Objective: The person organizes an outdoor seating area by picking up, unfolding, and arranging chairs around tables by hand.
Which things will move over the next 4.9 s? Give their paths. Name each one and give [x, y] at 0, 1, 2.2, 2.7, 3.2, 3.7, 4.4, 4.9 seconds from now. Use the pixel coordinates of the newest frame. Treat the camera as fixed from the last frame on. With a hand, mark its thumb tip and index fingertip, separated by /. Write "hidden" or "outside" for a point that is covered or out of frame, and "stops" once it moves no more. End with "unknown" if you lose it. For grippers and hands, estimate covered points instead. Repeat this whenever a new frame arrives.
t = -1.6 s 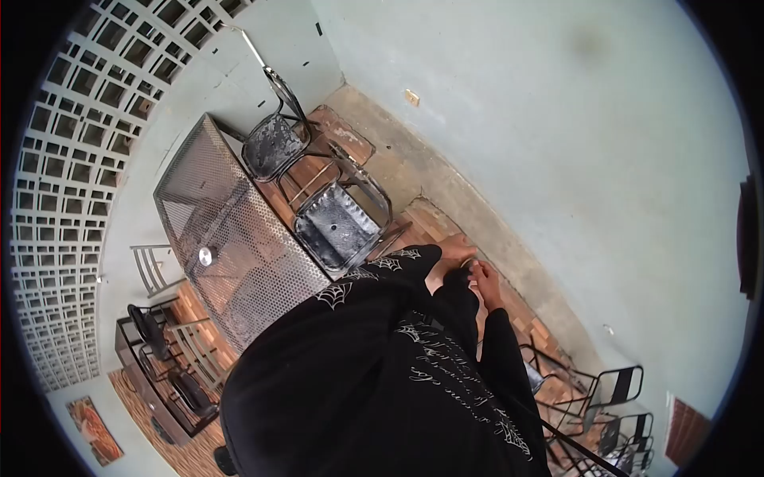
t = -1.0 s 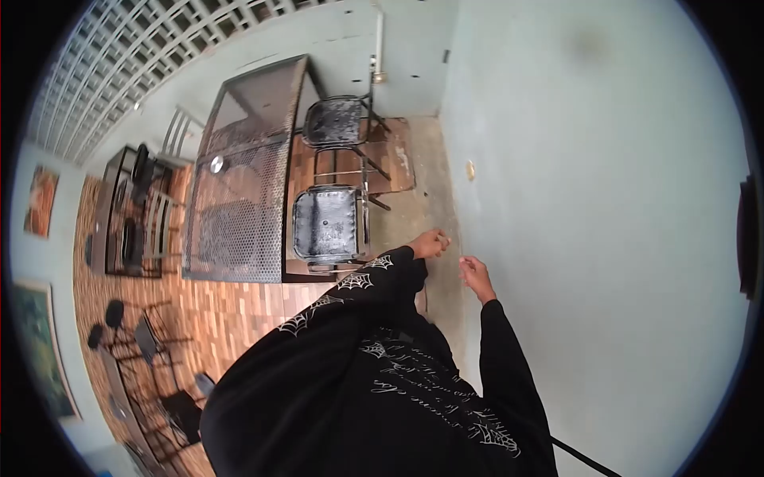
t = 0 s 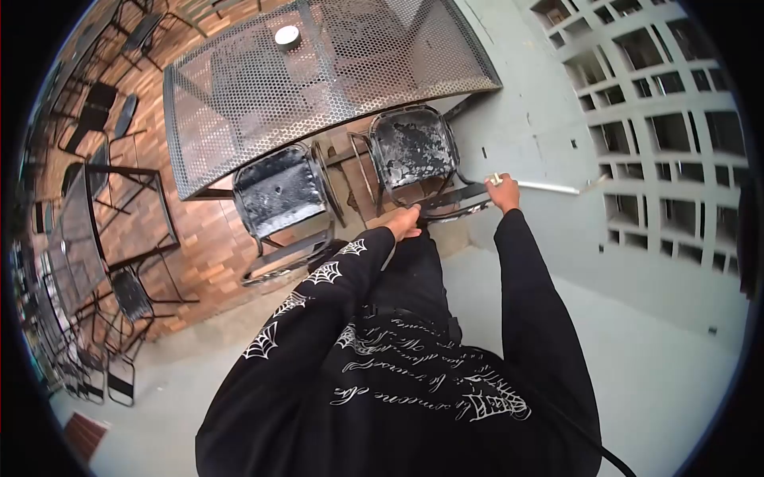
left hand: [419, 204]/[416, 214] [436, 191]/[424, 201] [439, 194]/[428, 201] [437, 197]/[428, 206] [440, 193]/[426, 201] [426, 197]/[423, 202] [251, 288]/[260, 279] [253, 267]/[258, 267]
right hand: [487, 179]/[500, 176] [486, 176]/[496, 180] [489, 175]/[496, 180] [492, 175]/[497, 178] [487, 175]/[491, 179] [491, 176]/[494, 183] [358, 193]/[370, 196] [321, 242]/[319, 244]

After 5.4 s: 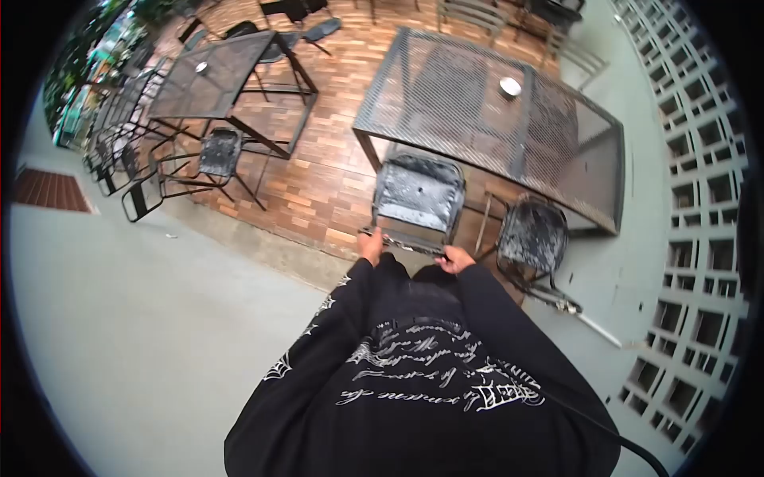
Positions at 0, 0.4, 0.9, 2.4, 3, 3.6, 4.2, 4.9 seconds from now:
black metal chair with faded seat: [418, 194] [411, 193] [367, 189] hidden hidden hidden hidden hidden
black metal chair with speckled seat: [155, 186] [155, 186] [155, 186] [155, 186] [155, 186] [155, 186] [156, 173] [161, 162]
left hand: [379, 230]/[381, 234] [370, 228]/[372, 237] [236, 248]/[239, 248] [132, 210]/[136, 217] [120, 209]/[129, 217] [123, 213]/[133, 221] [130, 215]/[133, 214] [121, 191]/[123, 191]
right hand: [442, 249]/[439, 252] [444, 247]/[448, 253] [326, 178]/[331, 180] [133, 164]/[138, 165] [135, 157]/[140, 160] [140, 159]/[145, 159] [145, 159]/[148, 151] [158, 147]/[164, 148]

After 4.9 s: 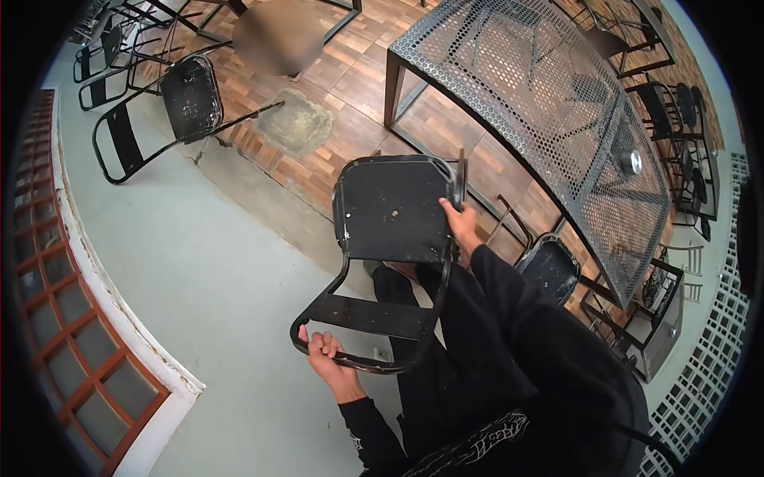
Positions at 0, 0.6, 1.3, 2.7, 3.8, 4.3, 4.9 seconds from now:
black metal chair with speckled seat: [395, 211] [450, 193] [434, 178] [437, 186] [431, 181] stops
left hand: [316, 338]/[305, 325] [398, 303]/[375, 283] [395, 253]/[375, 237] [399, 261]/[395, 257] [397, 267]/[381, 216] [247, 157]/[255, 121] [258, 9]/outside
right hand: [443, 200]/[449, 207] [521, 198]/[499, 206] [500, 176]/[491, 194] [435, 322]/[443, 307] [441, 247]/[443, 230] [404, 77]/[430, 73] [405, 11]/[430, 18]

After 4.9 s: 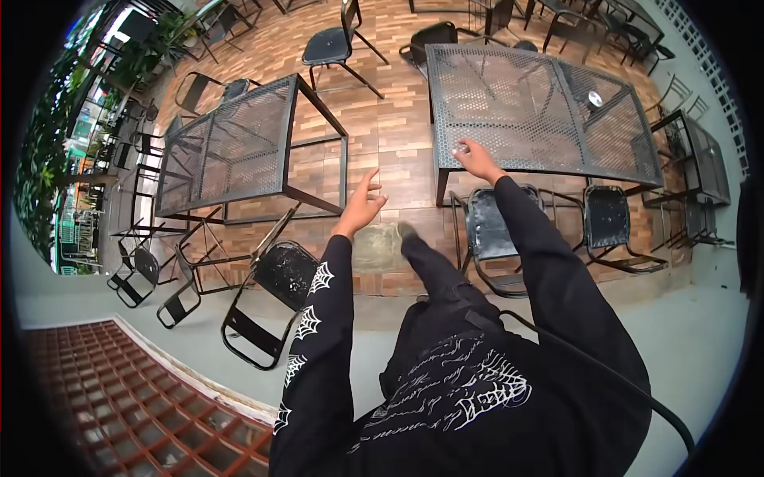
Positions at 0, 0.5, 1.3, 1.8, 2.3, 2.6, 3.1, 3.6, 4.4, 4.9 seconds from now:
black metal chair with smooth seat: [433, 39] [433, 39] [433, 39] [433, 39] [433, 39] [433, 39] [432, 38] [433, 64] stops
left hand: [386, 199]/[377, 171] [349, 176]/[346, 164] [338, 85]/[342, 82] [374, 5]/[376, 5] [384, 7]/[384, 9] [389, 5]/[390, 5] [402, 25]/[403, 23] [405, 48]/[406, 44] [400, 56]/[397, 54] [402, 48]/[401, 49]
right hand: [454, 153]/[461, 144] [440, 134]/[450, 126] [411, 52]/[419, 51] [422, 8]/[429, 11] outside/[439, 1] outside [439, 15]/[451, 16] [444, 20]/[446, 18] [444, 24]/[447, 20] [452, 19]/[454, 15]

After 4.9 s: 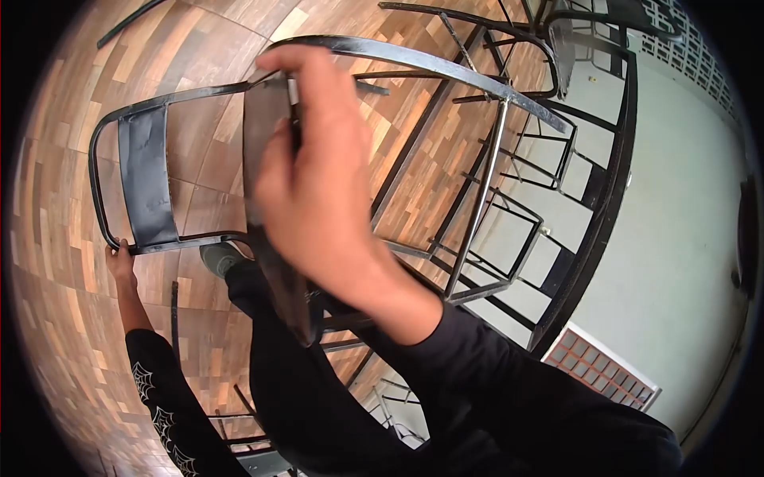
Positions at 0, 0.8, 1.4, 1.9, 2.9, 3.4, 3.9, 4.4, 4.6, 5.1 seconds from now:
black metal chair with smooth seat: [272, 191] [489, 199] [540, 210] [520, 214] [501, 212] [508, 213] [515, 219] [517, 220] [529, 229] [594, 262]
left hand: [123, 239]/[120, 238] [196, 377]/[134, 303] [685, 283]/[677, 267] [689, 261]/[684, 279] [711, 278]/[712, 298] [696, 289]/[698, 311] [683, 294]/[686, 309] [666, 295]/[668, 305] [664, 299]/[665, 304] [685, 271]/[689, 250]
right hand: [306, 126]/[283, 69] [616, 187]/[627, 181] [574, 242]/[593, 235] [543, 289]/[498, 307] [466, 287]/[442, 287] [473, 290]/[447, 291] [495, 291]/[468, 290] [493, 286]/[477, 280] [506, 300]/[507, 289] [683, 326]/[661, 332]

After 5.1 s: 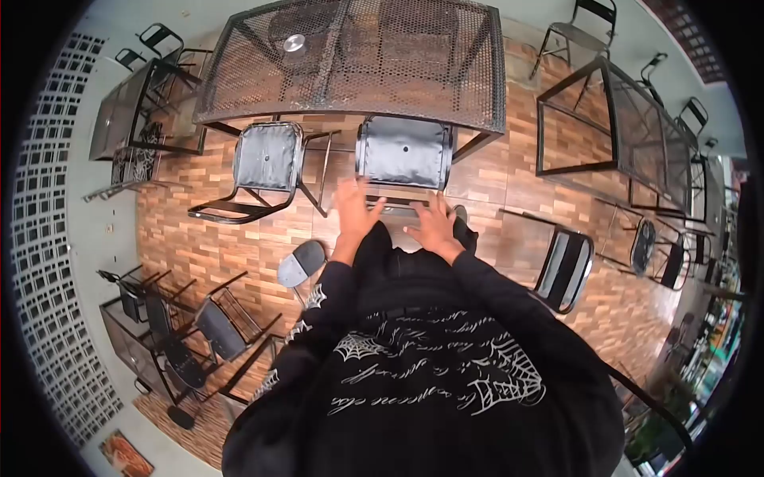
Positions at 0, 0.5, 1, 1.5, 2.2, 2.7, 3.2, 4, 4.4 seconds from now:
black metal chair with smooth seat: [405, 151] [392, 163] [407, 172] [402, 174] [384, 178] [386, 180] [401, 175] [411, 151] [415, 145]
left hand: [380, 200]/[356, 174] [374, 216]/[382, 205] [374, 228]/[384, 215] [376, 227]/[385, 217] [372, 230]/[380, 220] [384, 236]/[381, 222] [383, 227]/[377, 213] [396, 195]/[391, 182] [399, 186]/[395, 174]
right hand: [411, 227]/[421, 204] [406, 220]/[412, 213] [405, 228]/[414, 224] [405, 229]/[413, 225] [405, 233]/[412, 227] [408, 233]/[414, 225] [412, 228]/[419, 222] [425, 197]/[432, 191] [428, 187]/[437, 182]

